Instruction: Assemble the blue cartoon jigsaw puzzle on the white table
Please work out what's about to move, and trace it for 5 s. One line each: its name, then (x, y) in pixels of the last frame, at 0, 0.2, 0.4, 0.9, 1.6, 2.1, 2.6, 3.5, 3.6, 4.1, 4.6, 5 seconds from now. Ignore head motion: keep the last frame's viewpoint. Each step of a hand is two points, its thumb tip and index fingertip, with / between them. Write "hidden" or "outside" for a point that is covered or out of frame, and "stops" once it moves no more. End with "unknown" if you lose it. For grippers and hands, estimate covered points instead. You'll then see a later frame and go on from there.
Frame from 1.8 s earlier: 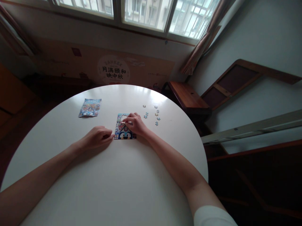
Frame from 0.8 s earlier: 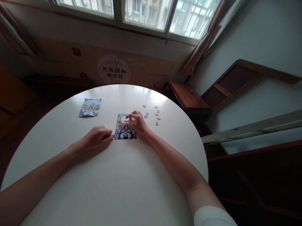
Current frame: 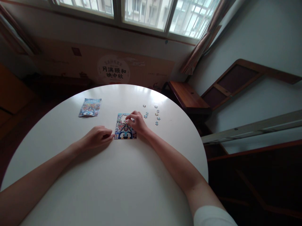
left hand: (113, 136)/(104, 140) (112, 136)/(104, 140) (112, 136)/(104, 140) (112, 136)/(104, 140) (114, 139)/(104, 140) (114, 139)/(104, 140) (113, 138)/(104, 140) (113, 138)/(104, 140) (113, 139)/(104, 140) (113, 137)/(112, 137) (114, 138)/(119, 134) (115, 138)/(119, 135)
right hand: (130, 120)/(125, 120) (130, 120)/(125, 120) (131, 118)/(126, 118) (135, 115)/(131, 115) (134, 115)/(131, 116) (135, 115)/(131, 115) (140, 116)/(134, 110) (138, 116)/(132, 111) stops

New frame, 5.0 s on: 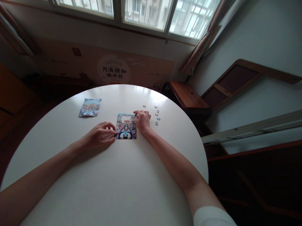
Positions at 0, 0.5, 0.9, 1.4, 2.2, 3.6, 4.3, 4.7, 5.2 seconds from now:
right hand: (137, 115)/(133, 113) (137, 116)/(133, 113) (137, 115)/(133, 113) (137, 115)/(133, 113) (136, 116)/(132, 113) (148, 106)/(144, 105) (169, 110)/(165, 109) (169, 110)/(165, 109) (145, 107)/(146, 104)

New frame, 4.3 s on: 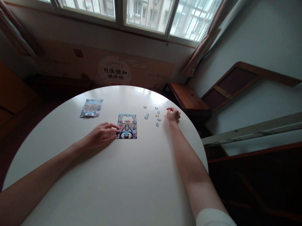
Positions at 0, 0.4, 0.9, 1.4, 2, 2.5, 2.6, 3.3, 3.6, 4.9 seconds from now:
small multicolored jigsaw piece: (145, 107) (145, 107) (145, 107) (143, 110) (140, 114) (139, 115) (139, 115) (140, 116) (140, 115) (124, 119)
right hand: (170, 111)/(166, 110) (170, 111)/(166, 110) (146, 108)/(147, 105) (139, 114)/(142, 107) (141, 115)/(139, 112) (139, 116)/(138, 118) (140, 116)/(138, 117) (139, 114)/(141, 116) (140, 114)/(141, 115) (125, 117)/(122, 118)

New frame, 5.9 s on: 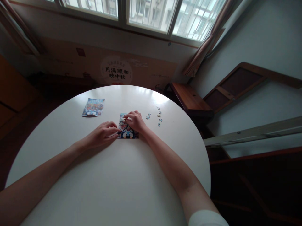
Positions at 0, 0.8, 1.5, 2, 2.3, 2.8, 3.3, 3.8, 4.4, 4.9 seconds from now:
small multicolored jigsaw piece: (125, 118) (125, 119) (128, 120) (127, 120) (127, 120) (126, 119) (128, 114) (134, 120) stops
right hand: (126, 119)/(122, 119) (130, 118)/(123, 118) (131, 117)/(126, 120) (131, 117)/(126, 120) (132, 117)/(126, 120) (129, 117)/(126, 119) (128, 114)/(128, 114) (134, 119)/(132, 119) stops

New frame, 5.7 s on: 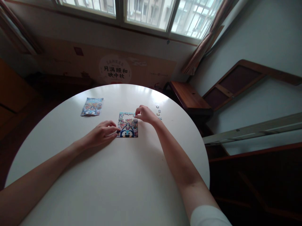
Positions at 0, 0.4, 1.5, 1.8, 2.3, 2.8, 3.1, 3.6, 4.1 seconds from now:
small yellowish jigsaw piece: (158, 114) (158, 114) (158, 115) (156, 114) (143, 108) (123, 116) (126, 115) (125, 117) (124, 119)
right hand: (136, 117)/(136, 116) (157, 110)/(157, 110) (158, 117)/(159, 115) (158, 116)/(158, 115) (143, 109)/(143, 108) (123, 116)/(122, 116) (127, 115)/(125, 115) (125, 116)/(123, 116) (125, 118)/(123, 119)

